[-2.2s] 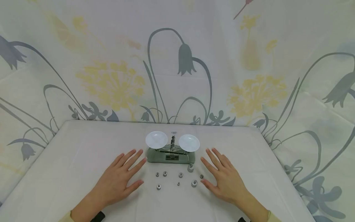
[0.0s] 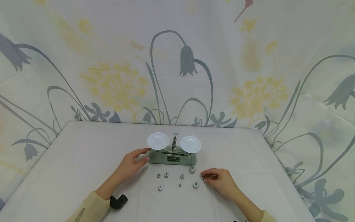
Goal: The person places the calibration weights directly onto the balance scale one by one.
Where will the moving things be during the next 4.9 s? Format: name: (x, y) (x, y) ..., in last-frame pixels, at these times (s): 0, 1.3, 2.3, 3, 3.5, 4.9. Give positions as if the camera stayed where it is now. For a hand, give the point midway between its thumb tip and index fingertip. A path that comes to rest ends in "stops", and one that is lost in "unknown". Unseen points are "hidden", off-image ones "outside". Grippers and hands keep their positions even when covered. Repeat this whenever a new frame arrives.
small steel calibration weight: (203, 178) (203, 178) (205, 175) (206, 168) (207, 158) (198, 137)
right hand: (204, 177) (203, 178) (206, 175) (206, 168) (208, 158) (198, 138)

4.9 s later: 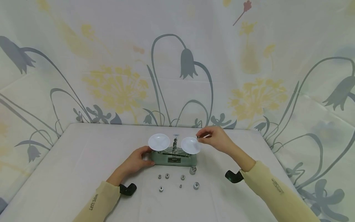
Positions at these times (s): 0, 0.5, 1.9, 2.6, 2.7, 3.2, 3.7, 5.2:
small steel calibration weight: (198, 138) (192, 138) (186, 143) stops
right hand: (199, 138) (194, 138) (187, 145) (191, 142) (192, 142) (204, 147) (206, 162) (196, 186)

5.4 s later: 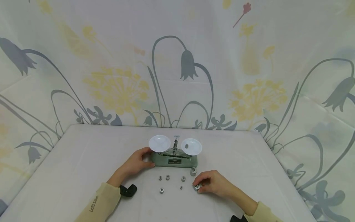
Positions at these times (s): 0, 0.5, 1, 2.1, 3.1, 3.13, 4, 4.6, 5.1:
large steel calibration weight: (197, 187) (198, 186) (201, 175) (201, 150) (195, 143) (195, 143) (191, 145) stops
right hand: (197, 188) (198, 186) (201, 176) (202, 151) (196, 144) (195, 144) (191, 146) (192, 144) (197, 140)

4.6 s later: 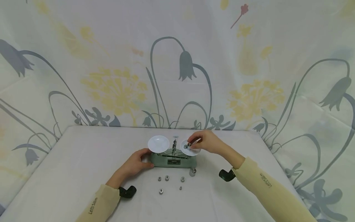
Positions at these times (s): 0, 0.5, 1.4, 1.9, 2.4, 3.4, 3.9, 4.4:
right hand: (191, 145) (196, 140) (200, 155) (194, 168) (185, 181) (181, 191) (181, 192) (186, 183)

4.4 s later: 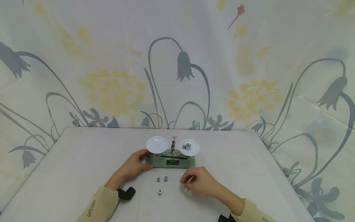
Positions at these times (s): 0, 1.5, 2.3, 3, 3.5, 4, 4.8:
tiny steel calibration weight: (181, 183) (194, 147) (192, 148) stops
right hand: (185, 183) (196, 147) (194, 148) (194, 148) (198, 145) (204, 145) (203, 160)

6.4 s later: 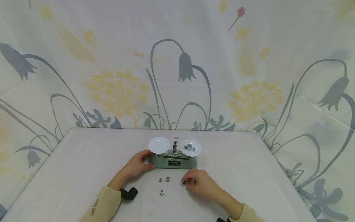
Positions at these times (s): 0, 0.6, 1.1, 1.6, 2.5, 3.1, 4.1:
medium steel calibration weight: (184, 183) (184, 185) (183, 185) (183, 184) (187, 176) (191, 169) (195, 152)
right hand: (186, 183) (185, 185) (184, 186) (184, 185) (187, 176) (191, 168) (195, 151)

